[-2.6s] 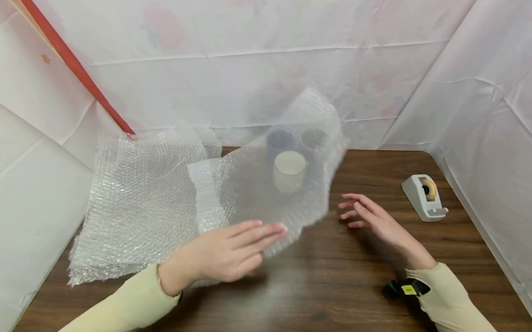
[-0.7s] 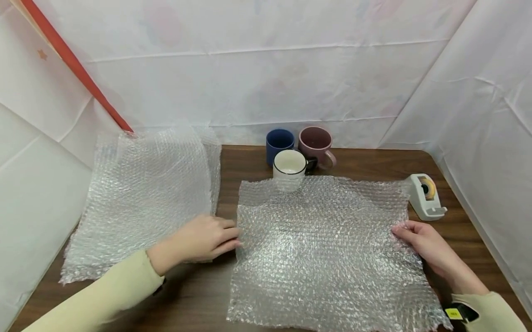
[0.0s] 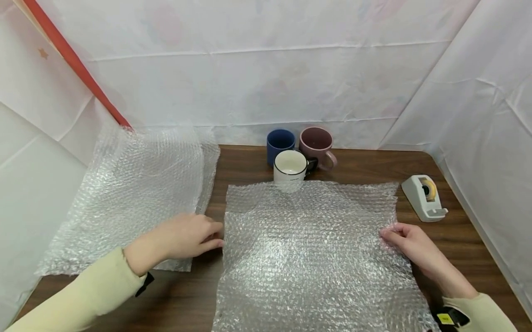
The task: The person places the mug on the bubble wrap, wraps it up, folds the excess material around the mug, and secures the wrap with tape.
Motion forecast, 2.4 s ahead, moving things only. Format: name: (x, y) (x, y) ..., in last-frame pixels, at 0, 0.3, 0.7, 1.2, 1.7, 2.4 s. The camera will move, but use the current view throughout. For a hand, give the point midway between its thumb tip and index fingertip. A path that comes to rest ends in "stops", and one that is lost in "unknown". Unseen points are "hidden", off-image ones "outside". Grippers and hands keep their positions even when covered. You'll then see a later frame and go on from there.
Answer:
bubble wrap sheet: (316, 256) (317, 257) (314, 254) (308, 249) (308, 245) (309, 244)
left hand: (210, 245) (226, 241) (247, 261) (243, 256) unknown
right hand: (376, 236) (389, 219) (371, 248) (362, 251) (358, 238) unknown

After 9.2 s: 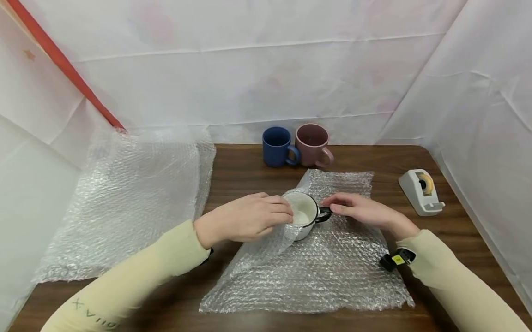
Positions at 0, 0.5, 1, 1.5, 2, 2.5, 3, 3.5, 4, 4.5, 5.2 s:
bubble wrap sheet: (308, 242) (307, 241) (304, 241) (293, 238) (295, 235) (295, 234) (296, 234) (295, 234) (294, 234) (296, 228) (301, 216)
left hand: (278, 223) (278, 223) (279, 222) (281, 216) (283, 203) (284, 209) (277, 241) (259, 283) (241, 281) (242, 249) (264, 204)
right hand: (321, 206) (367, 249) (366, 255) (329, 216) (328, 204) (303, 233) (302, 235) (299, 234) (298, 233) (295, 237) (299, 231)

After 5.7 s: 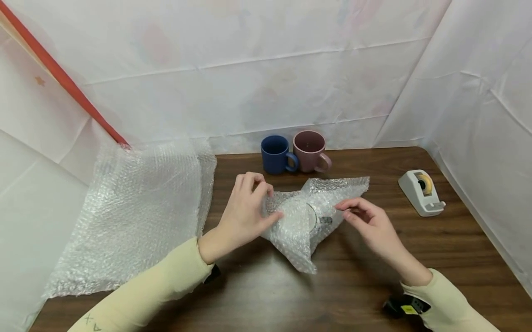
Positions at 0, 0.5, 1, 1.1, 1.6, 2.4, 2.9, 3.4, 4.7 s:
left hand: (271, 207) (279, 218) (286, 232) (287, 235) (288, 243) (286, 243) (284, 237) (282, 232) (292, 240)
right hand: (336, 211) (358, 195) (353, 190) (352, 188) (345, 178) (331, 194) (309, 212) (296, 222) (299, 233)

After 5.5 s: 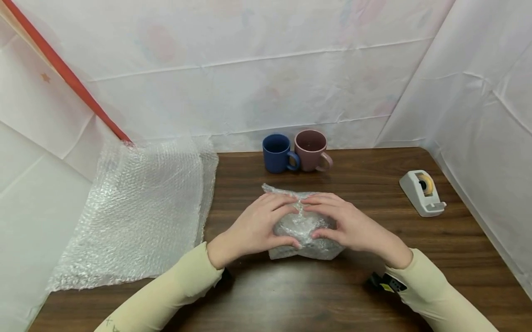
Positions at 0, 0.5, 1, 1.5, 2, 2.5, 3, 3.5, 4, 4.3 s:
strip of clear tape: hidden hidden hidden hidden hidden hidden (439, 195) (449, 199) (440, 195) (438, 195)
left hand: (292, 230) (296, 231) (299, 232) (297, 234) (299, 231) (302, 235) (302, 235) unknown
right hand: (301, 225) (347, 201) (428, 196) (427, 197) (431, 199) (430, 198) (443, 198) (455, 206) (437, 198) (438, 197)

